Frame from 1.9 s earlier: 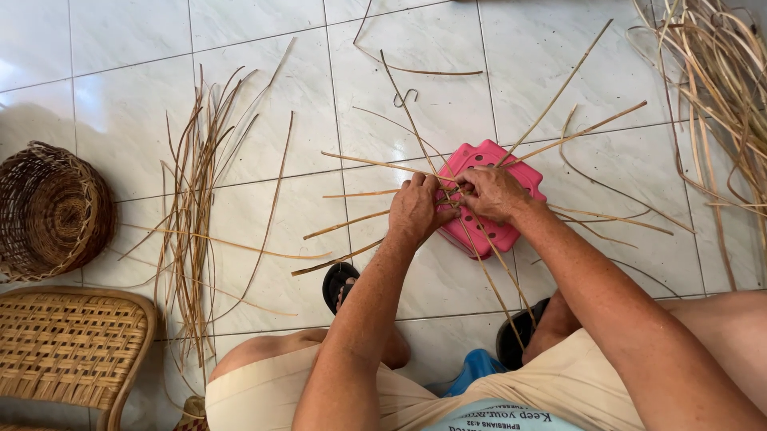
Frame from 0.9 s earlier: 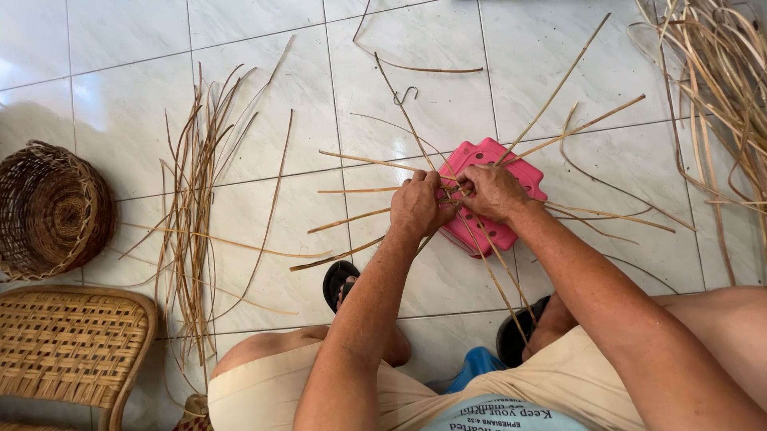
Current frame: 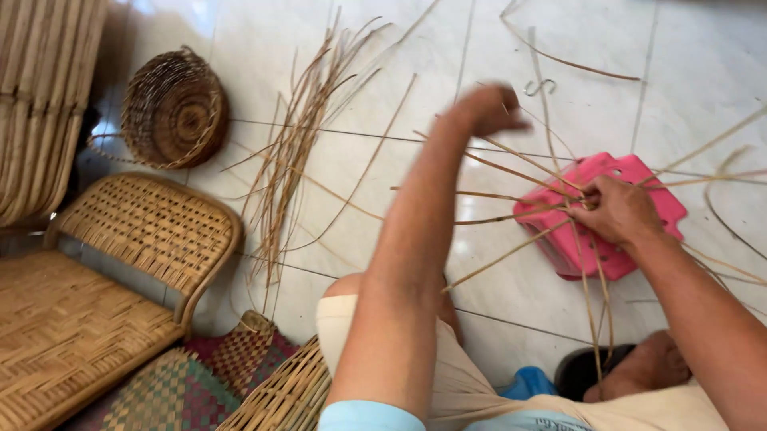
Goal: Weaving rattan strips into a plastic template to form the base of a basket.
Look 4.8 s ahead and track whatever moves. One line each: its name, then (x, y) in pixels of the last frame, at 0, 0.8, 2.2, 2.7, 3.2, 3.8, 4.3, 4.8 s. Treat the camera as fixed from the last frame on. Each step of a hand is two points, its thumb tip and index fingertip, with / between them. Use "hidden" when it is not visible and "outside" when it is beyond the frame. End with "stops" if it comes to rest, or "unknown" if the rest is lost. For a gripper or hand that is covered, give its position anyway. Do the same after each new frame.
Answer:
long pale rattan strip: (318, 186) (323, 187) hidden (363, 147) (398, 213) (258, 210) (377, 72) (414, 103)
thin brown rattan strip: (366, 171) (366, 171) hidden hidden (335, 232) (341, 188) stops
left hand: (529, 130)/(514, 110) (337, 188)/(327, 178) unknown
right hand: (569, 210)/(586, 197) (583, 212)/(601, 192) (557, 212)/(573, 192) (559, 213)/(575, 191) (567, 212)/(580, 190) (564, 206)/(579, 196) (558, 209)/(572, 190) (559, 210)/(574, 192)

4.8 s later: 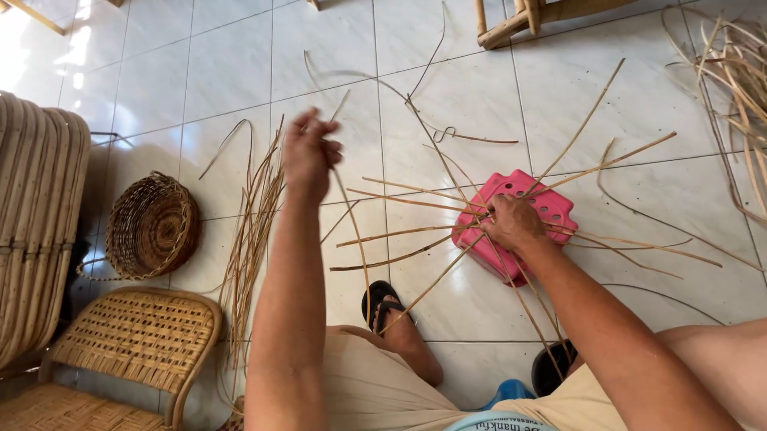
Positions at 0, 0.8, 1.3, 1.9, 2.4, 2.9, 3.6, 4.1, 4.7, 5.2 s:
star-shaped rattan basket base: (485, 217) (493, 219) (484, 214) (491, 212) (487, 210) (490, 223) (494, 213) (513, 217) (501, 215) (490, 215)
bundle of rattan strips: (254, 233) (254, 233) (254, 233) (254, 233) (254, 233) (254, 233) (254, 233) (248, 234) (260, 228) (294, 246)
long pale rattan strip: (336, 174) (405, 135) (454, 108) (454, 108) (482, 112) (644, 97) hidden hidden hidden hidden
right hand: (481, 229)/(488, 211) (485, 224)/(494, 209) (480, 221)/(492, 207) (486, 221)/(496, 207) (478, 226)/(487, 210) (483, 234)/(490, 217) (489, 221)/(504, 207) (512, 224)/(521, 205) (497, 223)/(508, 205) (486, 223)/(499, 209)

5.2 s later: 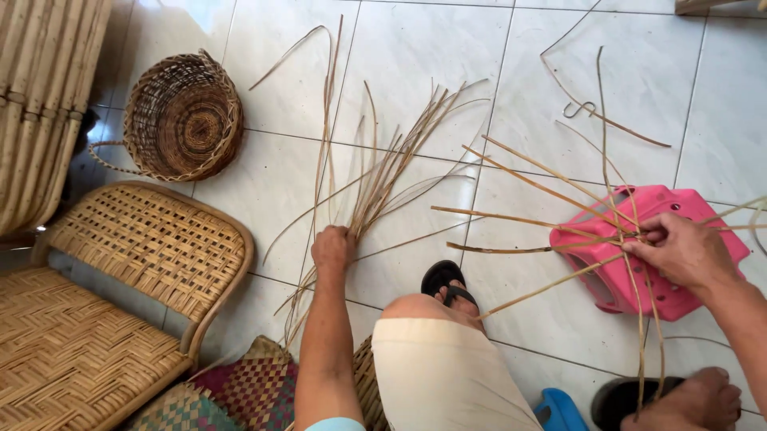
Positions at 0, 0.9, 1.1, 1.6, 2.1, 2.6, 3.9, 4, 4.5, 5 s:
bundle of rattan strips: (369, 204) (409, 199) stops
tan rattan strip: hidden (341, 180) (335, 220) (334, 215) (417, 123) (600, 218) (592, 224) (587, 226) (592, 195) (584, 180)
left hand: (350, 232)/(348, 241) (337, 220)/(328, 219) (366, 234)/(353, 228) (346, 231)/(335, 228) (417, 123)/(417, 99) (608, 230)/(613, 222) (643, 221)/(619, 193) (634, 195)/(609, 186) (606, 194)/(605, 182) (593, 188)/(595, 179)
right hand: (625, 247)/(642, 233) (610, 244)/(627, 225) (612, 248)/(628, 230) (613, 247)/(630, 227) (612, 240)/(632, 230) (629, 235)/(630, 225) (620, 246)/(635, 226) (619, 248)/(636, 226) (613, 247)/(633, 225) (608, 246)/(627, 224)

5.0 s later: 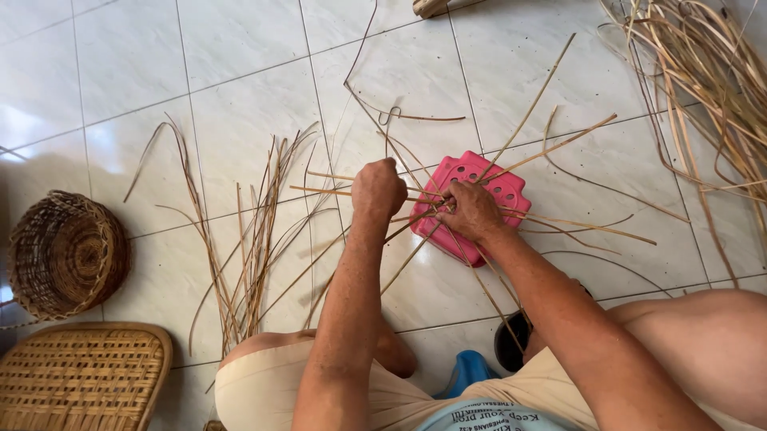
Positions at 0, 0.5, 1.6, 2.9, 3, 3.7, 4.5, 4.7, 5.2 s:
tan rattan strip: (383, 180) (393, 163) (384, 116) (383, 178) (384, 181) (427, 199) stops
left hand: (390, 184)/(395, 174) (399, 156)/(399, 141) (390, 114)/(392, 108) (382, 189)/(383, 176) (382, 189)/(384, 182) (421, 203)/(429, 197) (428, 201)/(434, 201) stops

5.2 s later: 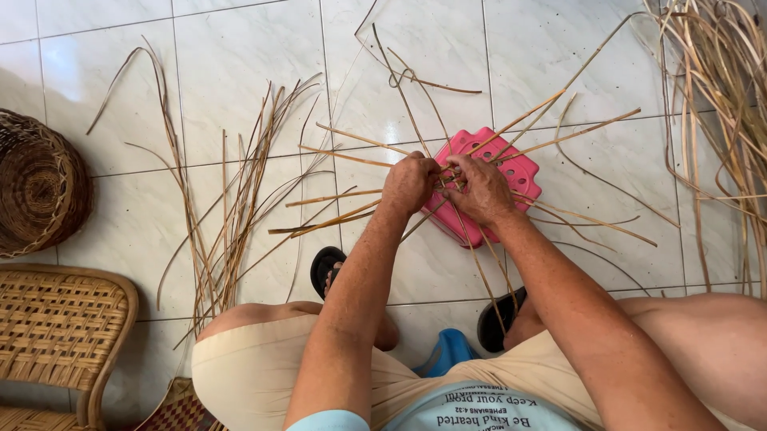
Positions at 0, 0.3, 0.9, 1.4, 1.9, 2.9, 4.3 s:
left hand: (435, 176)/(436, 174) (436, 177)/(437, 176) (434, 179)/(434, 175) (432, 178)/(433, 175) (432, 179)/(433, 176) (429, 184)/(424, 167) (414, 161)/(420, 146)

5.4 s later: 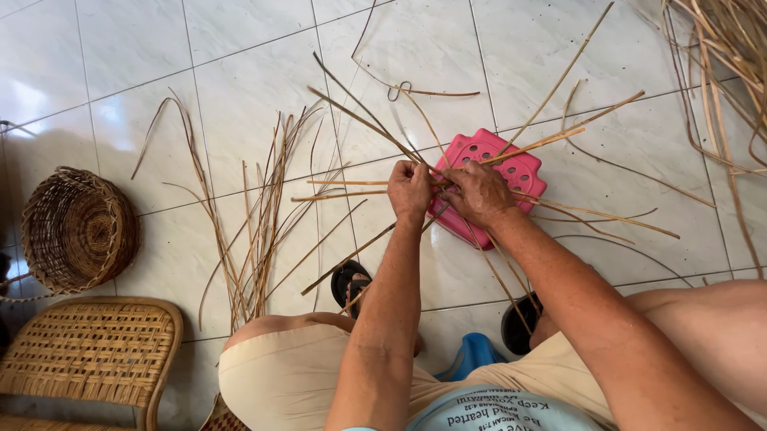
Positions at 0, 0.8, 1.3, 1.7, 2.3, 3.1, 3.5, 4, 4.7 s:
left hand: (424, 169)/(422, 174) (421, 164)/(418, 167) (421, 181)/(428, 175) (434, 189)/(434, 182) (434, 192)/(433, 179) (432, 182)/(432, 180) (431, 183)/(432, 179) (436, 182)/(435, 184) (424, 163)/(429, 164)

